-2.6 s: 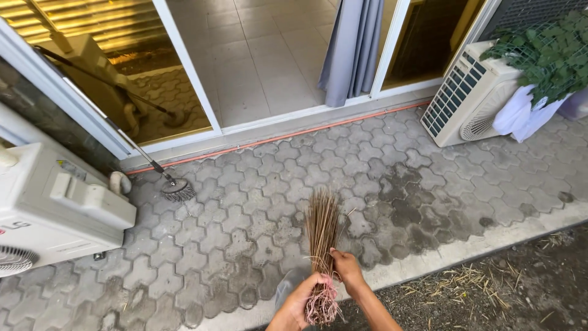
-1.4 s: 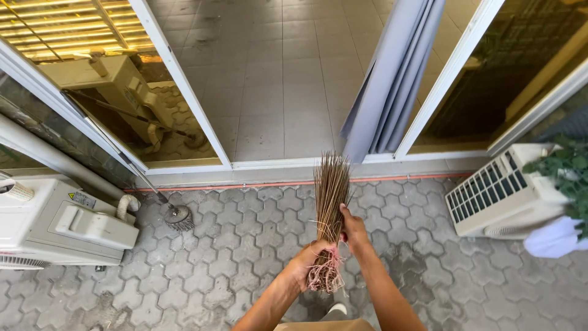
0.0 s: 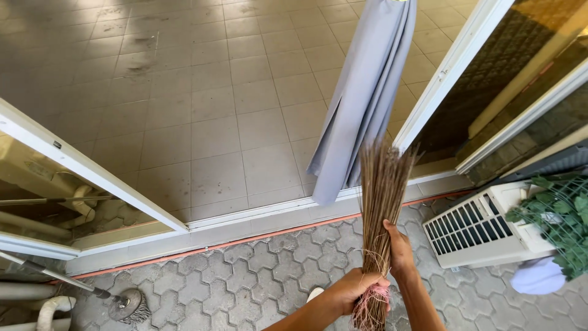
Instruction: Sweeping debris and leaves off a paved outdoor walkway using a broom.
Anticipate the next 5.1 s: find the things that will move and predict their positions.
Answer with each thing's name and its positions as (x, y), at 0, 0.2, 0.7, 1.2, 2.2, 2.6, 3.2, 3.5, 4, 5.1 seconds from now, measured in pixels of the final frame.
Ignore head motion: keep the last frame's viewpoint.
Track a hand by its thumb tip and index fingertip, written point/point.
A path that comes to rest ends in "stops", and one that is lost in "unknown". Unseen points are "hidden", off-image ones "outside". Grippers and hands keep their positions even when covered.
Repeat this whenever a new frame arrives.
stick broom with pink binding: (378, 234) (383, 253) (369, 309) outside outside outside outside outside outside outside
left hand: (386, 284)/(384, 284) (389, 303)/(389, 306) outside outside outside outside outside outside outside outside
right hand: (387, 224)/(379, 233) (393, 239)/(388, 244) (395, 313)/(369, 301) outside outside outside outside outside outside outside

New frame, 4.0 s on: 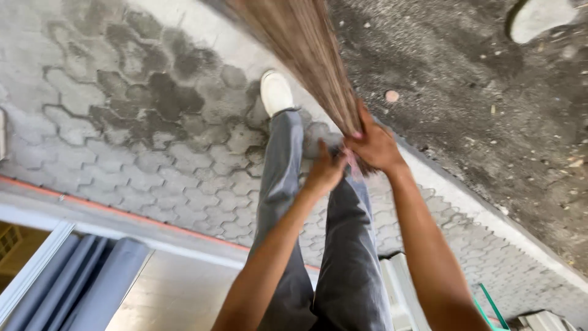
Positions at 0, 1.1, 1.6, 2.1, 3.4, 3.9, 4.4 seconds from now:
stick broom with pink binding: (323, 78) (443, 9) outside outside (357, 10) outside outside
left hand: (349, 145)/(323, 133) (420, 61)/(407, 61) (424, 52)/(408, 55) (395, 54)/(368, 61) (348, 54)/(336, 51) (202, 104)/(180, 103) (192, 83)/(223, 35)
right hand: (342, 140)/(357, 103) (440, 35)/(437, 46) (411, 57)/(424, 20) (357, 15)/outside (388, 29)/(372, 45) outside outside

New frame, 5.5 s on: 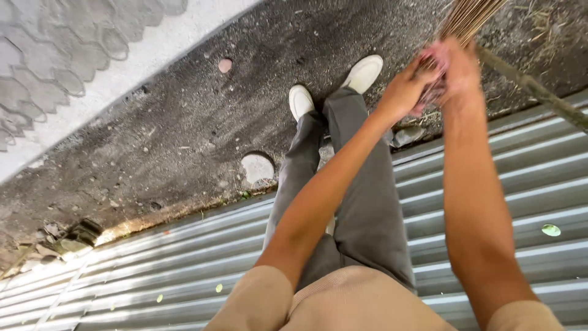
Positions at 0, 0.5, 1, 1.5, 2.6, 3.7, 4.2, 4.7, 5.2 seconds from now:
stick broom with pink binding: (457, 32) outside outside outside (354, 44) outside (5, 97) outside outside
left hand: (434, 73)/(426, 59) (445, 40)/(431, 51) (528, 44)/(486, 45) outside (290, 148)/(305, 142) outside (32, 128)/(59, 116) outside outside
right hand: (435, 45)/(432, 41) (439, 24)/(423, 35) (488, 11)/(470, 26) outside (351, 71)/(348, 89) outside/(7, 197) (15, 123)/(40, 116) outside (32, 18)/(29, 7)

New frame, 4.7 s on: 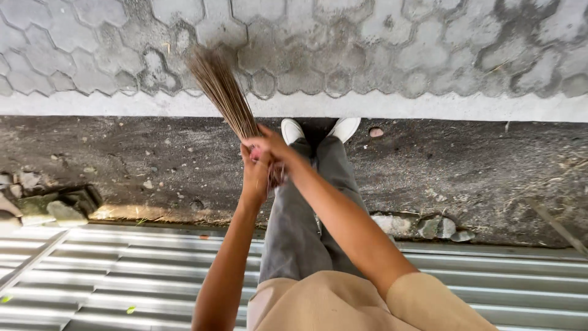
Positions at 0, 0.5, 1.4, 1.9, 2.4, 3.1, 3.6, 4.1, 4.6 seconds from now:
stick broom with pink binding: (239, 118) (470, 75) outside outside outside outside outside outside outside
left hand: (283, 149)/(262, 141) (457, 136)/(452, 116) outside outside outside outside outside outside outside
right hand: (247, 142)/(253, 124) (439, 110)/(435, 100) outside outside outside outside outside outside outside

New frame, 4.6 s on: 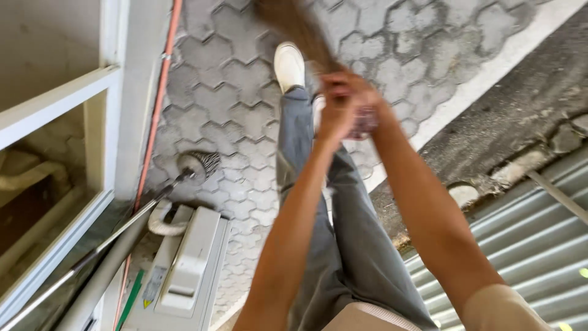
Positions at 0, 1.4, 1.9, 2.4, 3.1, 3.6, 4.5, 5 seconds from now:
stick broom with pink binding: (320, 57) outside outside outside outside outside outside outside
left hand: (366, 98)/(343, 76) outside outside outside outside outside unknown
right hand: (333, 97)/(328, 86) outside outside outside outside outside outside outside

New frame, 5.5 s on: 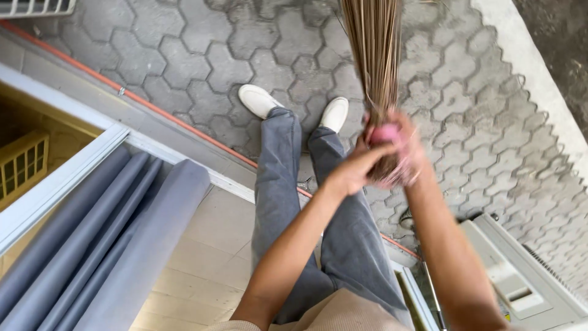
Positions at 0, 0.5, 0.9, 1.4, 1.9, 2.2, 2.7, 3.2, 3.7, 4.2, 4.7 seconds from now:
stick broom with pink binding: (379, 83) (350, 68) (476, 124) (440, 55) (428, 23) outside outside outside outside outside outside
left hand: (393, 137)/(368, 128) (370, 101)/(350, 97) (483, 163)/(451, 152) (462, 104)/(429, 93) (455, 53)/(434, 54) outside outside outside outside outside outside
right hand: (391, 104)/(373, 111) (338, 77)/(332, 76) (450, 131)/(452, 126) (425, 85)/(425, 62) (383, 70)/(382, 57) outside outside outside outside outside outside

